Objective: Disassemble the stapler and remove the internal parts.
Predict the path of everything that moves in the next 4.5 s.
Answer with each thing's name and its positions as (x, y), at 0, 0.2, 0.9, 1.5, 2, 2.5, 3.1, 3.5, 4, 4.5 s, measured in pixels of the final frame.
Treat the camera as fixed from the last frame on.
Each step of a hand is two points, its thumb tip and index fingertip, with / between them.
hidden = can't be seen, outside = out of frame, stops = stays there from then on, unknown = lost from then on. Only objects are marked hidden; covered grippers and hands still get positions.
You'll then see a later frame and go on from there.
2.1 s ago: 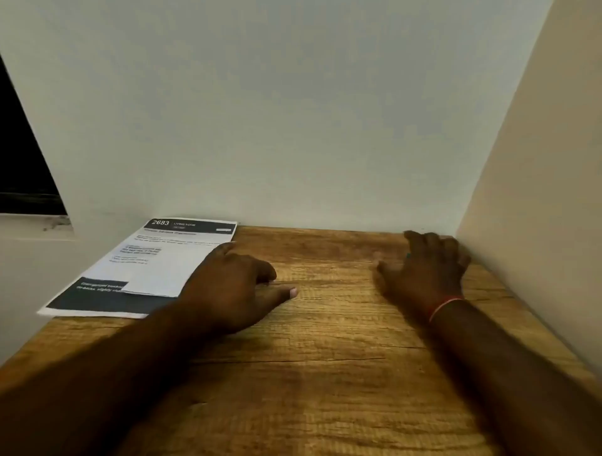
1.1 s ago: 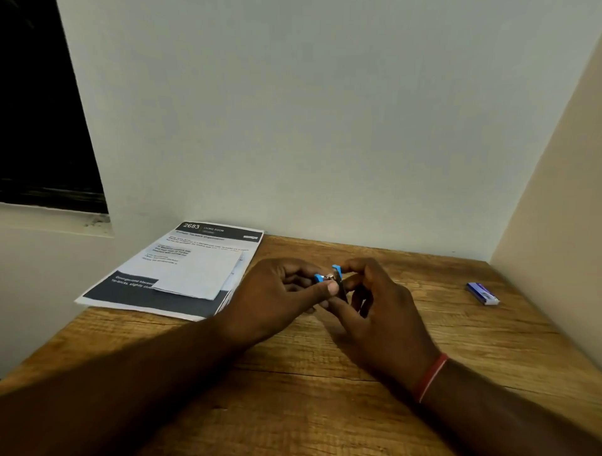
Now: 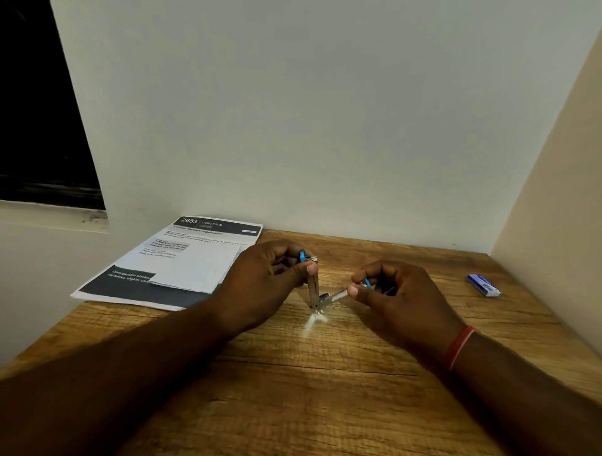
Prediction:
small metal stapler with blue tips: (322, 297) (320, 297) (326, 307) (328, 309) (336, 299) (336, 301) (339, 300) (341, 299) (338, 301) (330, 304)
left hand: (311, 268)/(309, 265) (317, 270)/(312, 262) (333, 290)/(324, 271) (335, 283)/(324, 275) (312, 291)/(300, 273) (323, 319)/(333, 283) (332, 309)/(350, 278) (332, 307)/(337, 294) (329, 296)/(321, 292) (315, 306)/(310, 301)
right hand: (351, 288)/(355, 283) (351, 288)/(356, 283) (337, 285)/(332, 272) (335, 281)/(335, 282) (365, 275)/(362, 278) (363, 280)/(358, 282) (361, 283)/(354, 283) (359, 284)/(351, 284) (356, 284)/(348, 287) (358, 282)/(353, 286)

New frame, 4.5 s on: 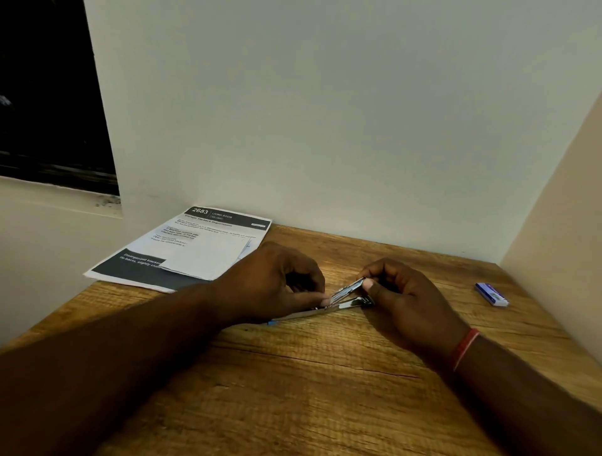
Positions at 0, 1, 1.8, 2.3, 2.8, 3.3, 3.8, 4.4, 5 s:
small metal stapler with blue tips: (337, 301) (326, 301) (333, 286) (333, 280) (323, 281) (327, 283) (333, 297) (327, 306) (325, 300)
left hand: (323, 301)/(318, 296) (322, 303)/(323, 296) (331, 311)/(334, 284) (323, 295)/(334, 272) (317, 287)/(326, 289) (324, 293)/(320, 298) (321, 290)/(315, 300) (332, 277)/(304, 295) (332, 270)/(319, 279)
right hand: (366, 281)/(361, 285) (348, 292)/(350, 307) (355, 294)/(359, 292) (353, 292)/(356, 291) (355, 281)/(346, 283) (354, 293)/(343, 281) (356, 289)/(348, 306) (351, 298)/(345, 302) (352, 292)/(348, 289)

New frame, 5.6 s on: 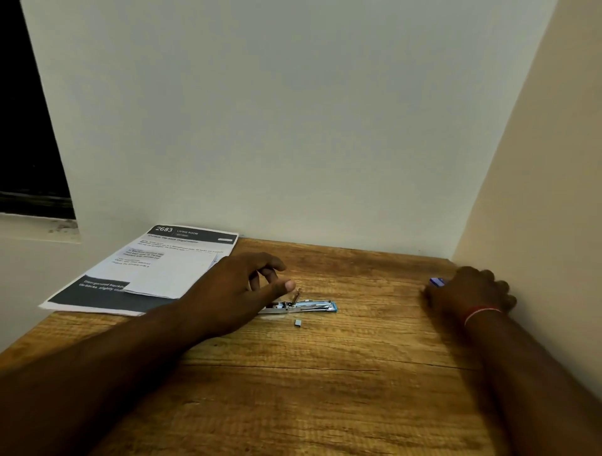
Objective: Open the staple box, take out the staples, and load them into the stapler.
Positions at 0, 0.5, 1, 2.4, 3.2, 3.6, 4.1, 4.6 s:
blue and white staple box: (438, 283) (329, 271) (315, 287) (289, 316) (282, 350) (280, 351) (285, 350) (285, 350)
left hand: (290, 280)/(286, 269) (297, 265)/(282, 273) (301, 277)/(296, 281) (288, 330)/(290, 308) (279, 364)/(272, 339) (280, 362)/(271, 339) (298, 306)/(307, 286) (294, 282)/(296, 281)
right hand: (425, 290)/(460, 284) (329, 281)/(331, 263) (313, 297)/(317, 276) (308, 328)/(303, 289) (306, 342)/(298, 339) (302, 346)/(302, 346) (310, 294)/(307, 308) (317, 297)/(309, 268)

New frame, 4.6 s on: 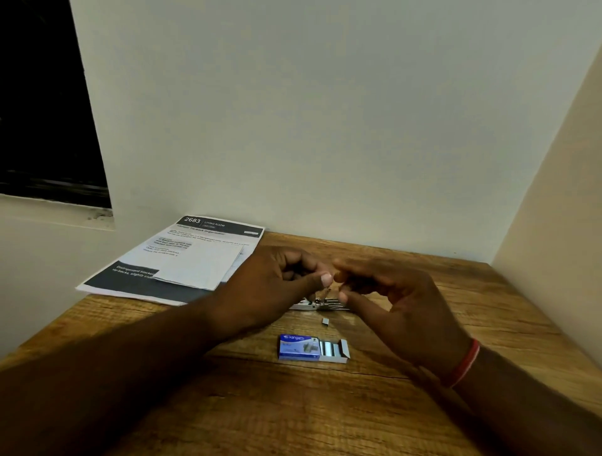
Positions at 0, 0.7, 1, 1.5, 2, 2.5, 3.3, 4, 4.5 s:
small metal stapler with blue tips: (317, 304) (328, 303) (326, 304) (320, 308) (321, 310) (329, 312) (331, 310) (338, 311) (337, 312)
left hand: (322, 279)/(324, 278) (323, 300)/(333, 268) (320, 302)/(335, 281) (317, 302)/(329, 288) (318, 303)/(329, 289) (319, 303)/(331, 290) (320, 302)/(332, 286) (329, 302)/(340, 291) (324, 311)/(336, 304)
right hand: (346, 296)/(338, 265) (342, 300)/(339, 298) (337, 296)/(334, 295) (335, 303)/(332, 302) (336, 309)/(333, 305) (342, 318)/(327, 306) (357, 311)/(348, 307) (357, 311)/(350, 304) (352, 311)/(347, 305)

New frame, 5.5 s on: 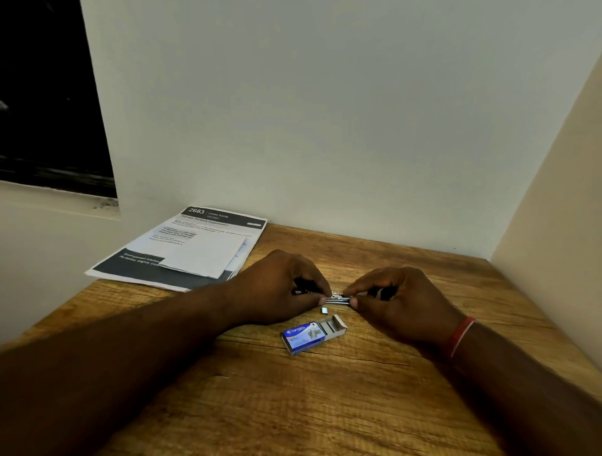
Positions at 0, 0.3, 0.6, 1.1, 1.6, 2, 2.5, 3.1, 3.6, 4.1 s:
small metal stapler with blue tips: (336, 299) (319, 292) stops
short block of staples: (324, 310) (323, 312) (329, 311) (339, 309) (336, 316) (333, 322) (329, 330) hidden hidden hidden
left hand: (321, 298)/(327, 294) (312, 290)/(324, 276) (308, 284)/(314, 274) (300, 350)/(298, 319) (301, 344)/(297, 319) (302, 343)/(293, 319) (294, 344)/(293, 314) (292, 340)/(295, 310) (294, 338)/(300, 308) (297, 337)/(302, 311)
right hand: (354, 300)/(347, 292) (336, 307)/(320, 302) (337, 309)/(324, 307) (345, 309)/(332, 302) (343, 309)/(342, 310) (335, 331)/(330, 329) (345, 311)/(342, 312) (346, 339)/(341, 322) (339, 334)/(334, 321) (335, 332)/(330, 323)

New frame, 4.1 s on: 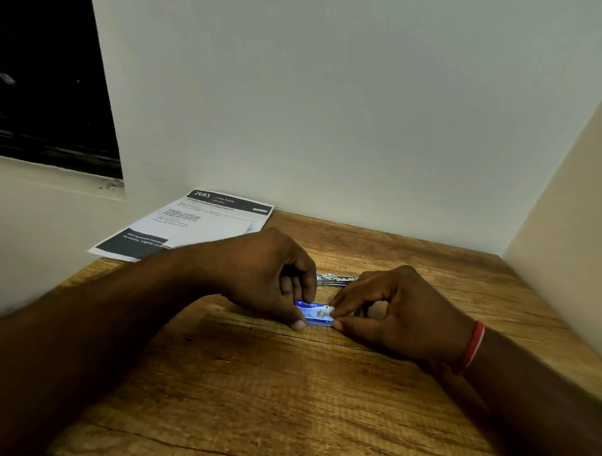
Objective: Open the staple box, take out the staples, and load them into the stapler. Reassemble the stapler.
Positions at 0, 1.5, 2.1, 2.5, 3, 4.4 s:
blue and white staple box: (315, 314) (354, 280) (491, 281) (493, 279) (501, 285) (501, 285)
left hand: (302, 324)/(308, 298) (306, 248)/(297, 242) (224, 221)/(193, 228) (242, 238)/(186, 225) (238, 234)/(195, 216) (319, 261)/(314, 253)
right hand: (342, 321)/(337, 311) (364, 291)/(361, 268) (493, 290)/(499, 284) (479, 288)/(498, 277) (339, 298)/(341, 270) (351, 291)/(353, 287)

